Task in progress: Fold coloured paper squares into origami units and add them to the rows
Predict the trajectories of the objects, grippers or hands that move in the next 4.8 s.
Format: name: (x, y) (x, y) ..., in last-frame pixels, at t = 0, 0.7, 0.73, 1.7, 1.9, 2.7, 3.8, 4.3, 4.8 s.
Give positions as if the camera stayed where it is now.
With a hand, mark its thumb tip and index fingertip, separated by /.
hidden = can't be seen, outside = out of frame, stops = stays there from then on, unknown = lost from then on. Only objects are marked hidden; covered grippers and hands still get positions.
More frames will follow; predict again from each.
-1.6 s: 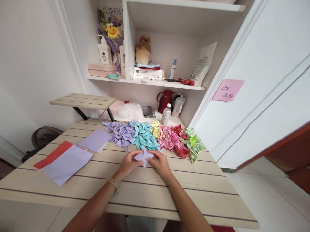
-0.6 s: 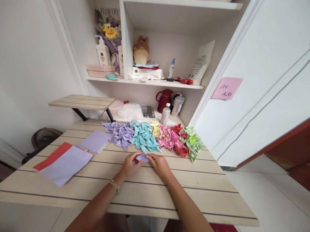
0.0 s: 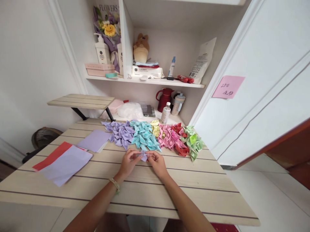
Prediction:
left hand: (141, 157)/(141, 155) (140, 156)/(140, 153) (140, 156)/(140, 152) (143, 160)/(143, 162) (143, 158)/(143, 161) (142, 158)/(143, 161) (143, 159)/(144, 162) stops
right hand: (148, 156)/(145, 154) (147, 155)/(145, 154) (147, 155)/(145, 153) (146, 158)/(144, 159) stops

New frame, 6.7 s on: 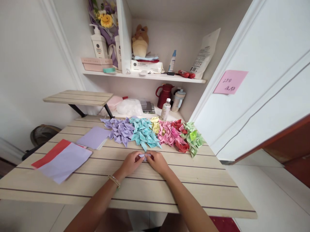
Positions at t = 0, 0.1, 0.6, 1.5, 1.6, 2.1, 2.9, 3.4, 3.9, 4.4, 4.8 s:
left hand: (144, 158)/(145, 158) (144, 158)/(145, 158) (144, 159)/(145, 158) (144, 160)/(145, 158) (145, 160)/(145, 157) (144, 160)/(145, 157) (144, 160)/(145, 157) (142, 155)/(143, 156) (141, 152)/(142, 156) (142, 154)/(142, 155) (142, 156)/(142, 152)
right hand: (147, 156)/(144, 157) (147, 157)/(144, 157) (147, 157)/(144, 157) (147, 157)/(144, 156) (147, 157)/(144, 156) (147, 157)/(144, 156) (146, 157)/(144, 155) (146, 158)/(144, 156) (146, 156)/(145, 150) (147, 155)/(146, 153) (146, 155)/(144, 154)

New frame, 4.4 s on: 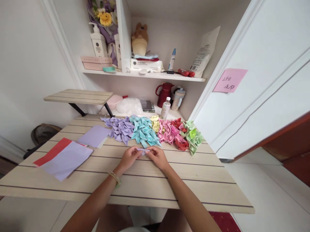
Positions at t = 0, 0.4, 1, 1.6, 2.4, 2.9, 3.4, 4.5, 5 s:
folded lavender origami unit: (143, 151) (143, 152) (144, 153) (145, 154) (144, 154) (144, 155) (143, 154) (140, 142) hidden
left hand: (142, 152)/(142, 152) (142, 154)/(142, 150) (142, 154)/(142, 151) (144, 154)/(144, 154) (143, 154)/(143, 155) (143, 154)/(142, 156) (139, 149)/(138, 150) (135, 145)/(136, 144) (140, 151)/(139, 149)
right hand: (147, 153)/(146, 151) (146, 153)/(144, 152) (147, 154)/(144, 151) (149, 155)/(142, 151) (146, 153)/(144, 152) (146, 154)/(145, 154) (145, 154)/(145, 154) (144, 142)/(143, 139) (70, 176)/(63, 176)

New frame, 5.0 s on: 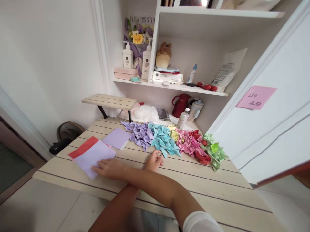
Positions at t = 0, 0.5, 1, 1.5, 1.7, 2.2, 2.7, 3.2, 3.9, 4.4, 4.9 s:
lavender paper square: (94, 158) (101, 159) (164, 155) (168, 152) (169, 150) (168, 148) (168, 152) (168, 150) (170, 153) (173, 160) (174, 162)
left hand: (164, 157)/(162, 155) (162, 157)/(163, 156) (161, 153)/(158, 145) (167, 160)/(165, 157) (165, 155)/(163, 156) (166, 156)/(165, 155) (165, 156)/(164, 152) (167, 158)/(160, 147) (167, 161)/(166, 154) (170, 160)/(167, 158) (168, 159)/(166, 160)
right hand: (101, 171)/(96, 170) (117, 161)/(117, 162) (178, 156)/(174, 153) (178, 160)/(176, 158) (179, 158)/(178, 160) (179, 158)/(174, 154) (172, 168)/(171, 155) (175, 160)/(174, 153) (176, 160)/(176, 163) (176, 162)/(174, 154) (179, 159)/(172, 161)

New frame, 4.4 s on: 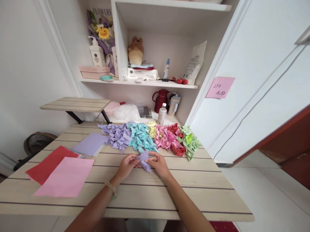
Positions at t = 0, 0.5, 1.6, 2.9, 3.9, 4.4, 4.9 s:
lavender paper square: (144, 160) (144, 162) (145, 170) (138, 167) (144, 160) (143, 161) (140, 159)
left hand: (140, 161)/(139, 159) (139, 160)/(138, 161) (141, 161)/(142, 161) (138, 158)/(136, 159) (138, 159)/(138, 159) (141, 166)/(140, 159) (141, 169)/(140, 157)
right hand: (146, 162)/(147, 154) (148, 159)/(144, 161) (149, 167)/(141, 161) (142, 170)/(141, 166) (150, 155)/(149, 155) (149, 158)/(147, 157) (146, 161)/(144, 157)

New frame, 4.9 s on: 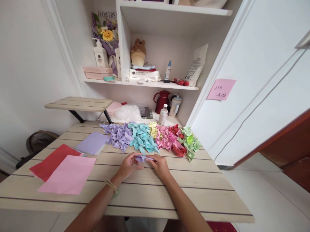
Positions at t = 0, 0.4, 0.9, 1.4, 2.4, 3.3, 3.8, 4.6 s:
left hand: (143, 168)/(142, 156) (141, 161)/(140, 156) (141, 161)/(140, 156) (142, 163)/(141, 157) (139, 159)/(136, 148) (143, 158)/(143, 156) (143, 157)/(142, 151) (143, 156)/(143, 158)

